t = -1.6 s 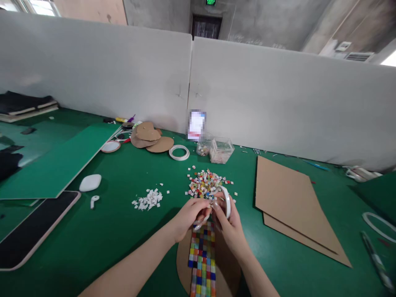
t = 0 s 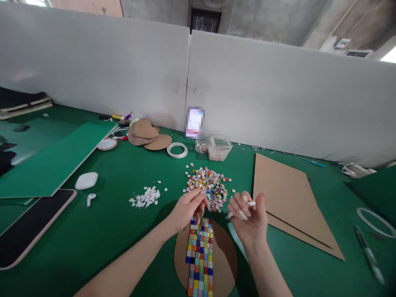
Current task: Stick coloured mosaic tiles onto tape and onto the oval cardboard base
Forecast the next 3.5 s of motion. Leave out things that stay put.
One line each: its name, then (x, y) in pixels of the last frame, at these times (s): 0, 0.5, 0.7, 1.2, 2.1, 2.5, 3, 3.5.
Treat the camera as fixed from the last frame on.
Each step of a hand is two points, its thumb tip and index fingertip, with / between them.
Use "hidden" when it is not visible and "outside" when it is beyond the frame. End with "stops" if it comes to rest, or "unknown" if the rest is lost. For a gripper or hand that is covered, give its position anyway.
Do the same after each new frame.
white tape roll: (238, 237) (230, 212) (231, 212) (235, 226) stops
left hand: (207, 193)/(207, 207) (215, 204)/(205, 215) (211, 201)/(207, 211) (209, 206)/(211, 215) (207, 205)/(208, 216) (209, 203)/(212, 215) (209, 206)/(209, 217) (210, 203)/(213, 216)
right hand: (259, 192)/(245, 204) (213, 202)/(209, 206) (214, 201)/(207, 204) (211, 206)/(204, 202) (208, 209)/(201, 207) (213, 209)/(205, 205) (211, 211)/(204, 203) (211, 217)/(209, 202)

